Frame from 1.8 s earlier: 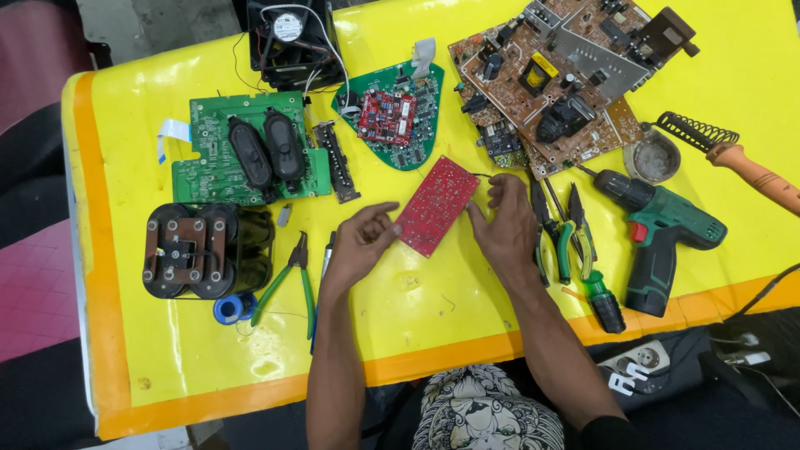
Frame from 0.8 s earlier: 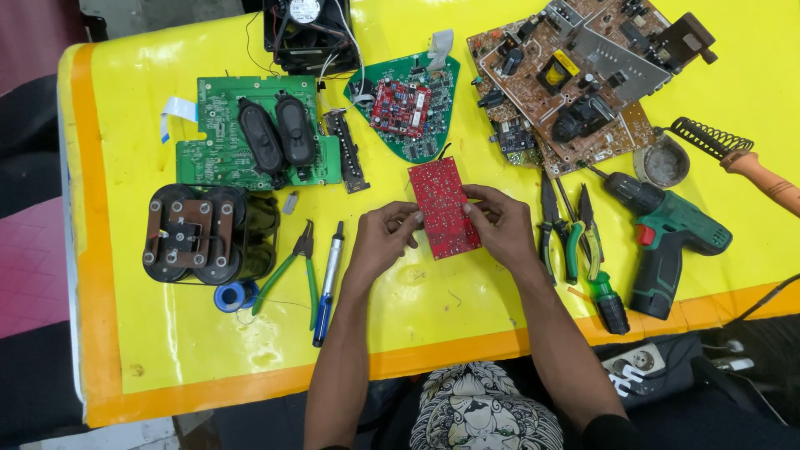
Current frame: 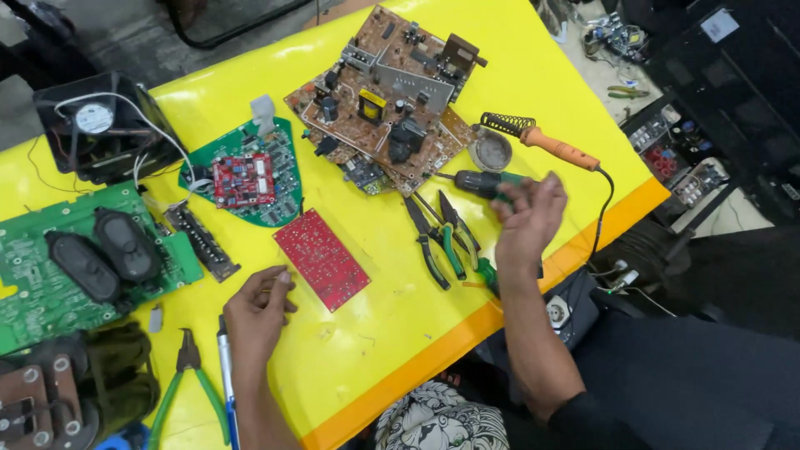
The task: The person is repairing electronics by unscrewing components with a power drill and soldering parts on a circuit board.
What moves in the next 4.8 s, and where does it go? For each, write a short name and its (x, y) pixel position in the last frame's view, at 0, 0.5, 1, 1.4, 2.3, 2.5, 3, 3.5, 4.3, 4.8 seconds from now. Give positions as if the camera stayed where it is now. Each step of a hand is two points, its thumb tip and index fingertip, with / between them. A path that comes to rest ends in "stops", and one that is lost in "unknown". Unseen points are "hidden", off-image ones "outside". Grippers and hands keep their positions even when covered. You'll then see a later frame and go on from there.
orange-handled soldering iron: (545, 143) (512, 184) (477, 228) (448, 264) (396, 275) (399, 271) (377, 263) (377, 287) (411, 227) (441, 237)
blue solder wire spool: (121, 440) (121, 440) (121, 440) (121, 440) outside outside (252, 406) (325, 375) (268, 381) (226, 382)
left hand: (286, 278)/(285, 271) (292, 276)/(293, 271) (279, 304)/(275, 289) outside outside outside (251, 424)/(192, 421) (335, 384)/(287, 390) (276, 390)/(249, 376) (230, 381)/(187, 389)

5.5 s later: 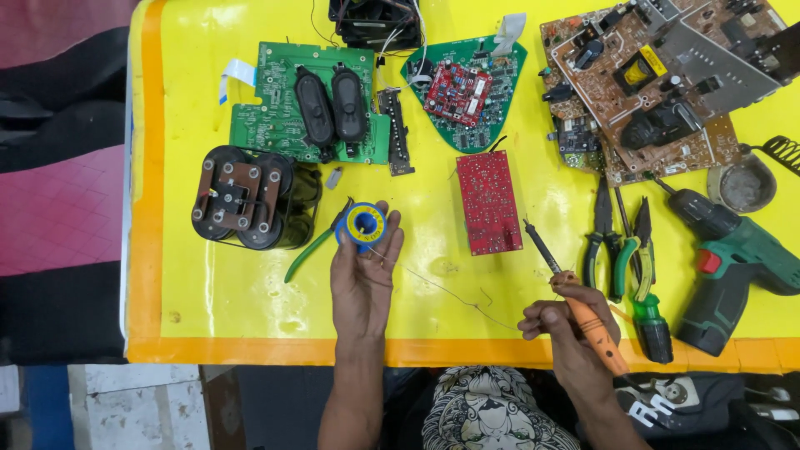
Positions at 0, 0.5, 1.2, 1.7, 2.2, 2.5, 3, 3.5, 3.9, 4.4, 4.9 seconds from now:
orange-handled soldering iron: (576, 297) (695, 225) (589, 293) (559, 291) (580, 261) (618, 234) (582, 213) (581, 208) (581, 208) (576, 205) (587, 213)
blue solder wire spool: (362, 226) (495, 397) (420, 247) (398, 260) (388, 295) (442, 333) (427, 274) (435, 292) (430, 267) (411, 245) (398, 238)
left hand: (344, 237)/(365, 209) (498, 415)/(512, 363) (424, 250)/(406, 234) (378, 267)/(401, 243) (366, 298)/(385, 273) (448, 344)/(441, 313) (429, 268)/(418, 249) (421, 301)/(439, 276) (432, 278)/(427, 253) (418, 259)/(404, 239) (403, 252)/(393, 225)
right hand: (548, 310)/(557, 291) (650, 225)/(675, 218) (569, 309)/(574, 297) (529, 295)/(536, 287) (542, 258)/(555, 247) (574, 232)/(596, 224) (541, 215)/(561, 206) (542, 210)/(559, 200) (543, 210)/(561, 199) (537, 211)/(554, 200) (544, 214)/(563, 204)

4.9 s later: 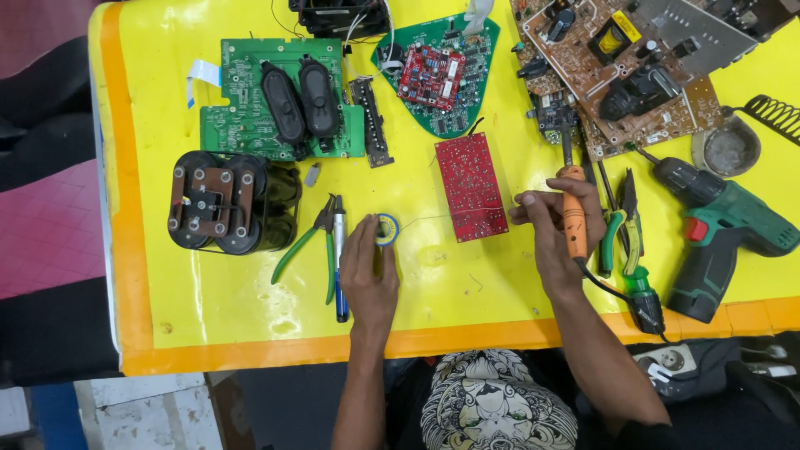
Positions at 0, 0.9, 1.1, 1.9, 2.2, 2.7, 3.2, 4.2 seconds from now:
orange-handled soldering iron: (572, 190) (534, 206) (535, 199) (529, 191) (504, 199) (506, 220) (571, 167) (521, 173)
blue solder wire spool: (384, 230) (367, 208) stops
left hand: (390, 243)/(377, 218) (473, 232)/(478, 224) (474, 229)/(477, 226) (449, 209)/(450, 207) (440, 204)/(442, 202) (436, 183)/(435, 182) (435, 169)/(437, 166) (453, 171)/(454, 168)
right hand: (529, 194)/(548, 183) (489, 220)/(506, 203) (488, 213)/(503, 196) (474, 217)/(502, 182) (445, 230)/(477, 189) (452, 247)/(482, 207) (568, 182)/(569, 134) (528, 178)/(527, 165)

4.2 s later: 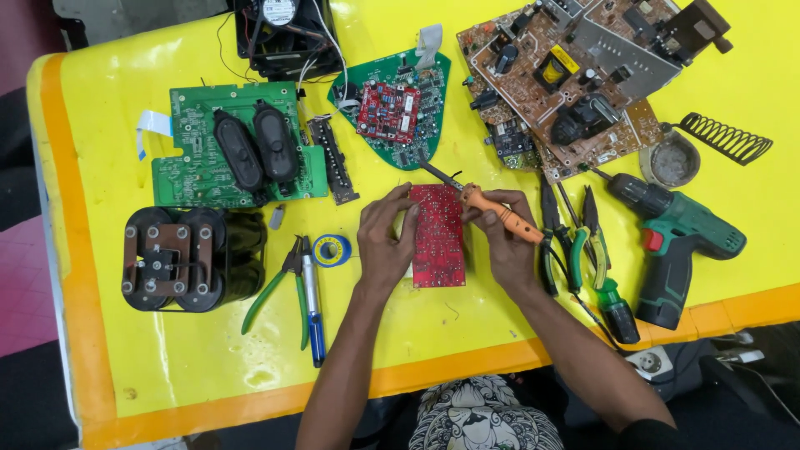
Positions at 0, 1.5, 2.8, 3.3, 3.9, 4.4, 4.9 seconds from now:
orange-handled soldering iron: (482, 204) (502, 235) (500, 245) (480, 227) (473, 222) (477, 233) (473, 234)
left hand: (416, 207)/(416, 204) (414, 222)/(413, 222) (418, 226)/(417, 228) (433, 246)/(433, 247) (438, 251)/(438, 251) (436, 252)/(435, 252) (441, 260)/(444, 258)
right hand: (490, 208)/(487, 195) (503, 233)/(497, 227) (503, 238)/(499, 234) (451, 248)/(463, 230) (458, 239)/(472, 224) (460, 246)/(455, 238) (453, 254)/(458, 254)

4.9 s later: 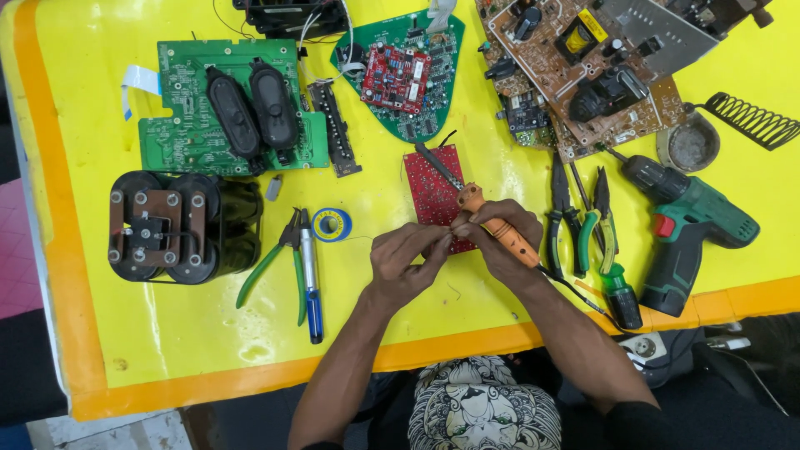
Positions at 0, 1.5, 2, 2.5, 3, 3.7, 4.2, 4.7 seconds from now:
orange-handled soldering iron: (481, 209) (508, 191) (512, 210) (511, 225) stops
left hand: (448, 235)/(451, 233) (429, 223)/(431, 220) (419, 218)/(421, 216) stops
right hand: (459, 230)/(464, 230) (490, 210)/(490, 193) (511, 212)/(503, 198) (516, 224)/(512, 207) (508, 229)/(508, 210) (510, 226)/(504, 217) stops

